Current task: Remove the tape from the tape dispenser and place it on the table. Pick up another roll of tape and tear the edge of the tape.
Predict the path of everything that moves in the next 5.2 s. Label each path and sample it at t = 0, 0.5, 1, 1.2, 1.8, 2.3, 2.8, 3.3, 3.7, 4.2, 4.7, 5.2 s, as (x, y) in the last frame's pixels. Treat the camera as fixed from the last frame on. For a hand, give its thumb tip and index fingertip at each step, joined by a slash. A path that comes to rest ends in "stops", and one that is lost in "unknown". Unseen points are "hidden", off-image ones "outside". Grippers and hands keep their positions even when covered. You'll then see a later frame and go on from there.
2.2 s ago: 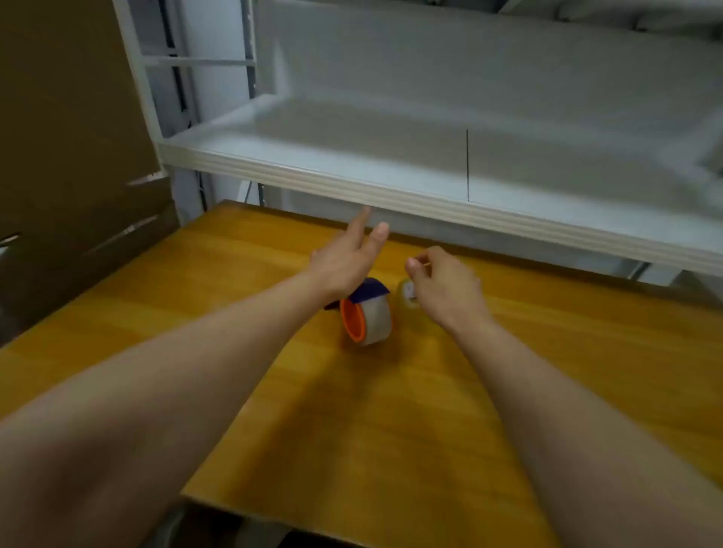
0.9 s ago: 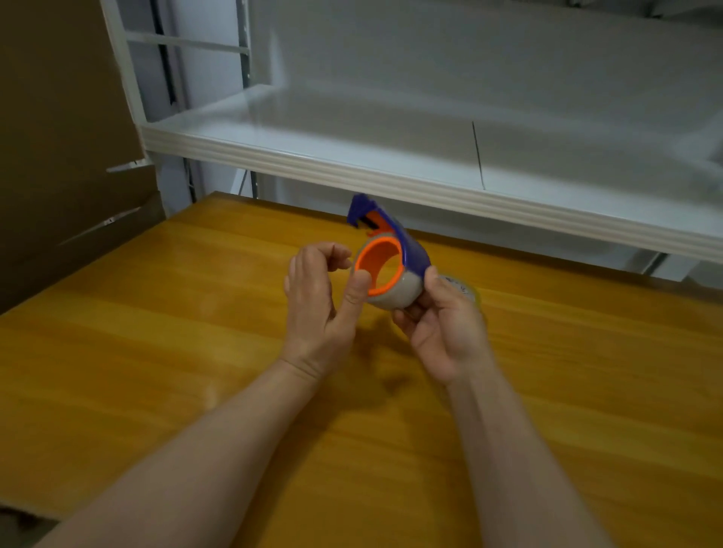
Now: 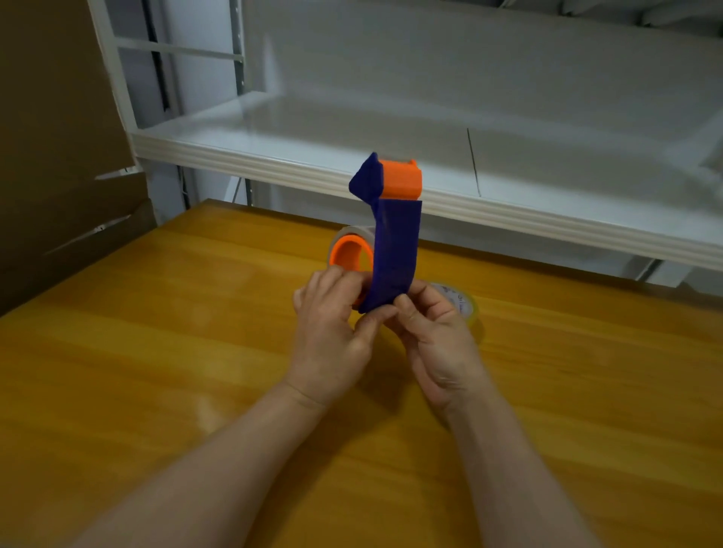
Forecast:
blue and orange tape dispenser: (384, 235) (374, 250) (363, 237) (360, 232) (402, 256) (413, 251) (422, 261) (420, 264) (420, 272) (420, 275) (415, 278) (425, 275)
thin grayish tape roll: (352, 251) (353, 273) (340, 267) (339, 264) (380, 288) (385, 288) (394, 292) (387, 287) (362, 266) (299, 256) (294, 278) (287, 277)
left hand: (393, 302)/(380, 286) (389, 314)/(387, 289) (357, 313)/(372, 290) (347, 313)/(365, 284) (395, 323)/(395, 287) (397, 329)/(402, 302) (415, 331)/(393, 297) (407, 325)/(390, 301) (373, 282)/(363, 264) (299, 292)/(313, 266) (288, 288)/(296, 273) (389, 274)/(366, 244)
right hand: (397, 298)/(386, 284) (398, 299)/(407, 262) (369, 307)/(392, 256) (359, 307)/(388, 250) (417, 270)/(477, 246) (434, 273)/(427, 262) (431, 276)/(439, 263) (429, 283)/(439, 250) (441, 280)/(445, 249) (444, 283)/(450, 254) (439, 286)/(443, 256) (447, 282)/(452, 255)

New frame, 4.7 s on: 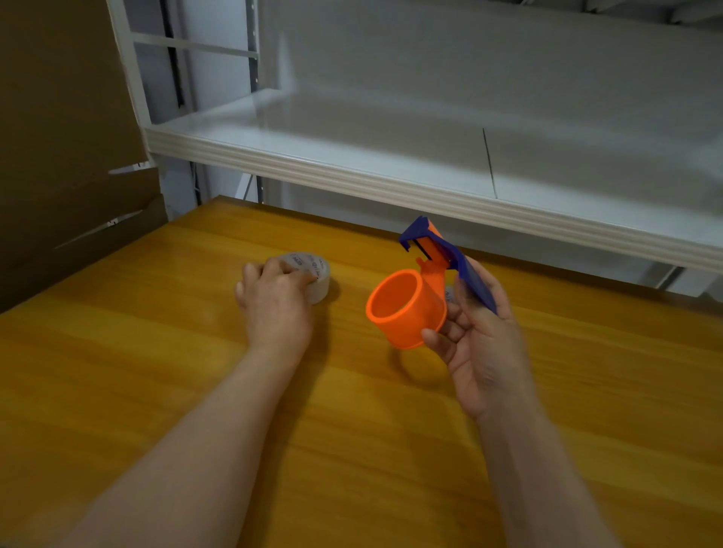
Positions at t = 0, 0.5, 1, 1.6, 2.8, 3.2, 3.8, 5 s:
blue and orange tape dispenser: (430, 281) (442, 279) (402, 292) (385, 304) (388, 312) stops
yellow tape roll: (451, 297) (451, 297) (451, 297) (451, 297) (457, 316) (468, 282) (483, 276) (473, 294)
left hand: (296, 287)/(305, 272) (403, 277)/(378, 245) (409, 326)/(371, 276) (383, 334)/(346, 281) (378, 304)/(361, 254) (391, 296)/(393, 268) (449, 266)/(452, 282) (430, 297)/(436, 286)
right hand: (455, 290)/(459, 259) (463, 287)/(468, 258) (426, 291)/(441, 275) (409, 326)/(420, 300) (460, 336)/(451, 306) (461, 282)/(457, 270) (460, 268)/(445, 258) (442, 284)/(419, 268)

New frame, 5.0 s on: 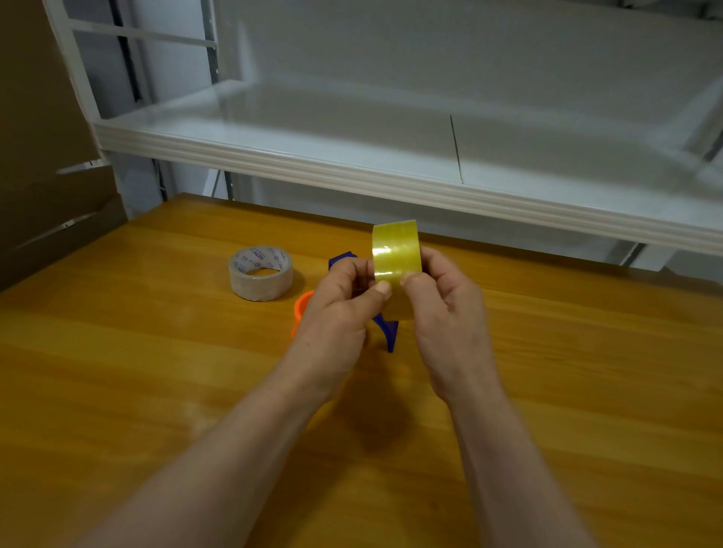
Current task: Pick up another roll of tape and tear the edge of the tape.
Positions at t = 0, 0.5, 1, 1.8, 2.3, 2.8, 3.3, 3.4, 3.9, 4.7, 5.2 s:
yellow tape roll: (396, 268) (387, 275) (414, 271) (364, 273) (396, 271) (369, 260) (392, 264) (385, 260) (375, 275) (396, 267) (380, 266)
left hand: (391, 283)/(399, 271) (378, 263)/(383, 260) (411, 297)/(412, 271) (355, 247)/(365, 257) (395, 292)/(394, 262) (364, 246)/(373, 244) (395, 290)/(397, 256) (393, 289)/(393, 260) (372, 269)/(375, 260) (397, 283)/(394, 266) (371, 252)/(379, 257)
right hand: (402, 269)/(379, 254) (394, 271)/(370, 262) (425, 254)/(398, 259) (374, 277)/(352, 260) (401, 278)/(379, 261) (381, 279)/(364, 243) (403, 267)/(382, 243) (399, 267)/(375, 245) (390, 272)/(361, 256) (408, 267)/(383, 248) (397, 268)/(375, 251)

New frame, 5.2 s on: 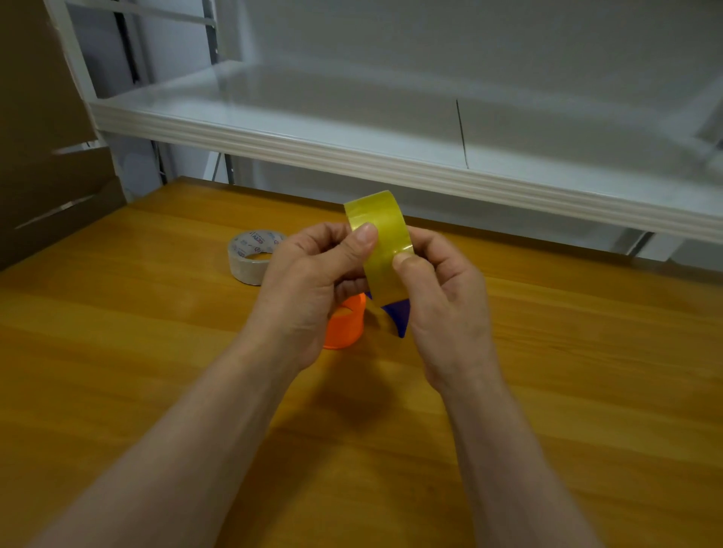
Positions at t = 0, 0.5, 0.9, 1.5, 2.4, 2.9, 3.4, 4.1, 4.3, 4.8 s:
yellow tape roll: (381, 246) (397, 255) (399, 255) (397, 253) (393, 253) (395, 251) (398, 254) (380, 241) (388, 246) (399, 258)
left hand: (372, 232)/(380, 238) (397, 270)/(405, 245) (399, 271)/(404, 247) (407, 279)/(408, 251) (409, 280)/(403, 253) (406, 283)/(405, 255) (408, 286)/(408, 258) (396, 269)/(395, 241) (403, 275)/(399, 245) (403, 264)/(401, 253)
right hand: (399, 250)/(377, 232) (420, 246)/(393, 242) (423, 243)/(397, 246) (423, 248)/(399, 253) (410, 259)/(391, 251) (423, 257)/(398, 258) (429, 257)/(403, 264) (414, 237)/(390, 246) (420, 252)/(393, 254) (419, 264)/(392, 245)

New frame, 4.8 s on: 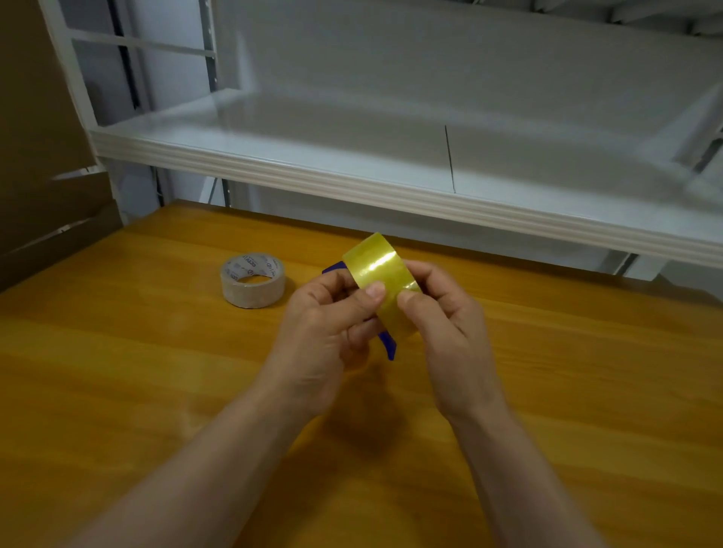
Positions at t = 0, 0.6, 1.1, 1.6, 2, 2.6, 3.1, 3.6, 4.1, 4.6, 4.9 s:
yellow tape roll: (384, 285) (382, 290) (386, 283) (381, 291) (376, 306) (377, 276) (372, 272) (370, 271) (386, 297) (373, 289) (390, 299)
left hand: (387, 291)/(387, 279) (375, 270)/(365, 241) (373, 273)/(365, 265) (333, 281)/(344, 279) (338, 269)/(348, 269) (386, 290)/(384, 279) (395, 299)/(388, 285) (399, 306)/(383, 295) (399, 306)/(377, 312) (400, 295)/(380, 299) (420, 318)/(406, 294)
right hand: (403, 290)/(377, 272) (395, 291)/(379, 272) (385, 298)/(372, 274) (376, 312)/(365, 286) (376, 307)/(357, 293) (394, 288)/(386, 262) (409, 281)/(415, 249) (418, 280)/(414, 278) (417, 284)/(409, 287) (414, 281)/(399, 264) (416, 280)/(408, 279)

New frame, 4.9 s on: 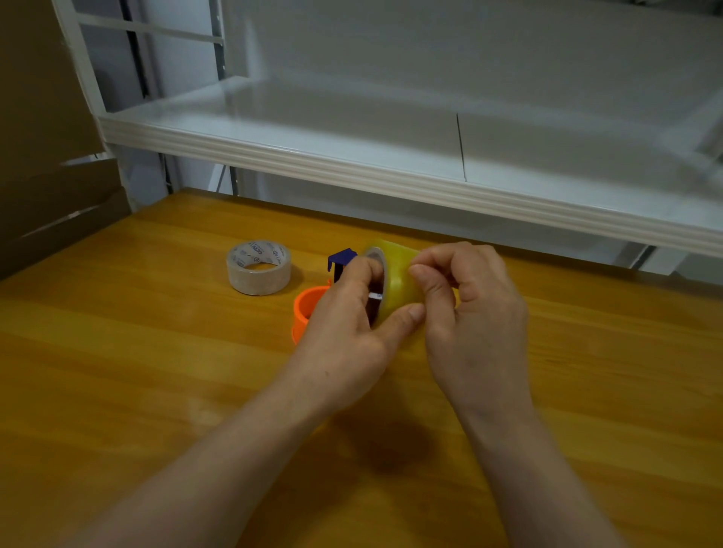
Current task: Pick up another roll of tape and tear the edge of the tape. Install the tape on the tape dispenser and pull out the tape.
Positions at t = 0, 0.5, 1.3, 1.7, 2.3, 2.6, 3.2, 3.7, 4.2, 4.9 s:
blue and orange tape dispenser: (325, 296) (325, 296) (325, 296) (325, 296) (356, 306) (379, 315) (381, 263) (362, 276) (359, 284) (392, 322)
yellow tape roll: (398, 285) (407, 288) (399, 302) (328, 266) (304, 266) (318, 269) (298, 258) (295, 252) (292, 246) (294, 236)
left hand: (429, 305)/(414, 281) (418, 300)/(418, 288) (411, 292)/(400, 253) (329, 238)/(311, 209) (306, 236)/(283, 209) (318, 236)/(299, 211) (304, 254)/(279, 230) (312, 250)/(287, 223) (307, 251)/(281, 224) (316, 244)/(286, 214)
right hand: (425, 266)/(417, 265) (435, 259)/(428, 263) (426, 258)/(424, 236) (441, 264)/(442, 254) (391, 301)/(400, 295) (425, 283)/(425, 292) (415, 272)/(431, 224) (376, 284)/(389, 243) (422, 248)/(389, 268) (409, 273)/(393, 301)

